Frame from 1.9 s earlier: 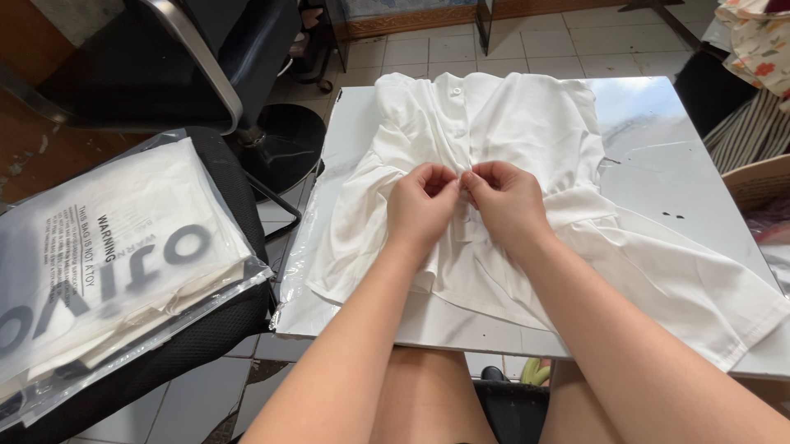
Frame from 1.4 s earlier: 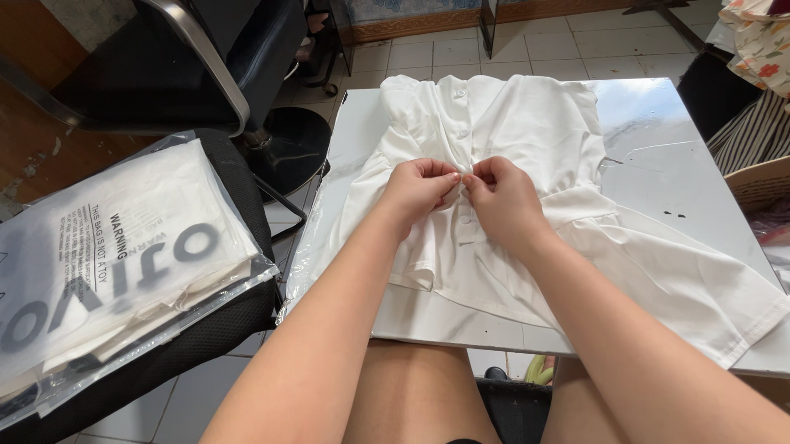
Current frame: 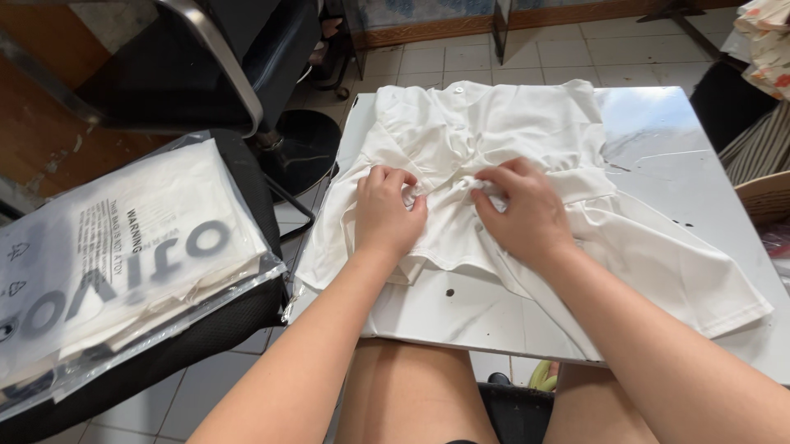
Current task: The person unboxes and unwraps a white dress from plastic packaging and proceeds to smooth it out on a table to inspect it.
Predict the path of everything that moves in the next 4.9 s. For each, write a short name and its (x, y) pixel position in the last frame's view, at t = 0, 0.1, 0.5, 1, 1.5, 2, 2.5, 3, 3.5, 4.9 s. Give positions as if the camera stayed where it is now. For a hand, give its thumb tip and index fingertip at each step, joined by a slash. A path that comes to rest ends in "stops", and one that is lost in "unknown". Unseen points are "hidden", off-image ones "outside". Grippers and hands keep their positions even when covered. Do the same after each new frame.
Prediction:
white dress: (481, 187) (482, 186) (487, 184) (499, 185) (502, 190) (503, 189) (500, 189) (494, 184) (493, 184) (507, 176)
left hand: (419, 198)/(412, 186) (424, 196)/(416, 185) (419, 191)/(416, 186) (452, 157)/(447, 163) (470, 183)/(462, 190) (466, 178)/(465, 187) (467, 183)/(467, 185) (462, 179)/(460, 180) (465, 180)/(461, 184) (453, 212)/(449, 183)
right hand: (478, 197)/(478, 180) (476, 198)/(472, 183) (476, 197)/(473, 191) (504, 176)/(506, 175) (480, 183)/(483, 186) (479, 179)/(478, 185) (477, 181)/(477, 186) (471, 173)/(467, 180) (468, 174)/(471, 180) (509, 213)/(517, 183)

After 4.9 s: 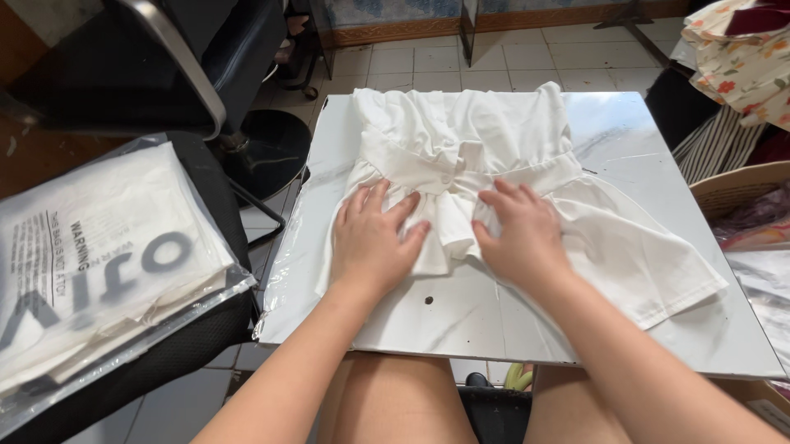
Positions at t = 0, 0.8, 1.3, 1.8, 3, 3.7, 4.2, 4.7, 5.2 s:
white dress: (475, 187) (487, 190) (431, 207) (463, 172) (477, 187) (462, 179) (461, 179) (483, 189) (486, 191)
left hand: (424, 225)/(418, 196) (458, 151)/(468, 168) (382, 170)/(374, 151) (393, 257)/(376, 186) (338, 192)/(313, 206) (317, 99)/(328, 93) (366, 94)/(373, 75) (423, 151)/(416, 143) (377, 119)/(384, 127)
right hand: (478, 224)/(485, 194) (503, 147)/(489, 145) (438, 260)/(432, 244) (487, 232)/(497, 174) (521, 191)/(530, 171) (575, 91)/(563, 70) (537, 126)/(537, 83) (434, 161)/(436, 153) (434, 197)/(436, 191)

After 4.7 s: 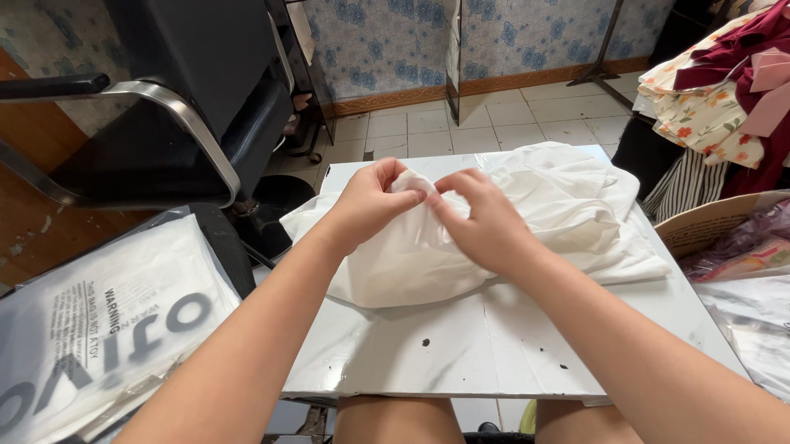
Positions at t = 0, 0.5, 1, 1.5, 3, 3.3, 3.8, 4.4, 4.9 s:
white dress: (481, 224) (484, 226) (444, 225) (466, 220) (479, 195) (486, 173) (485, 168) (468, 174) (482, 180)
left hand: (425, 194)/(419, 187) (383, 169)/(389, 175) (322, 159)/(330, 163) (361, 206)/(336, 199) (419, 250)/(401, 215) (424, 197)/(409, 172) (374, 211)/(371, 207) (379, 199)/(360, 177) (323, 222)/(329, 204)
right hand: (436, 202)/(437, 195) (438, 234)/(440, 228) (510, 196)/(505, 175) (512, 186)/(537, 157) (505, 250)/(511, 208) (494, 206)/(511, 174) (506, 194)/(509, 180) (539, 141)/(533, 144) (479, 230)/(482, 203)

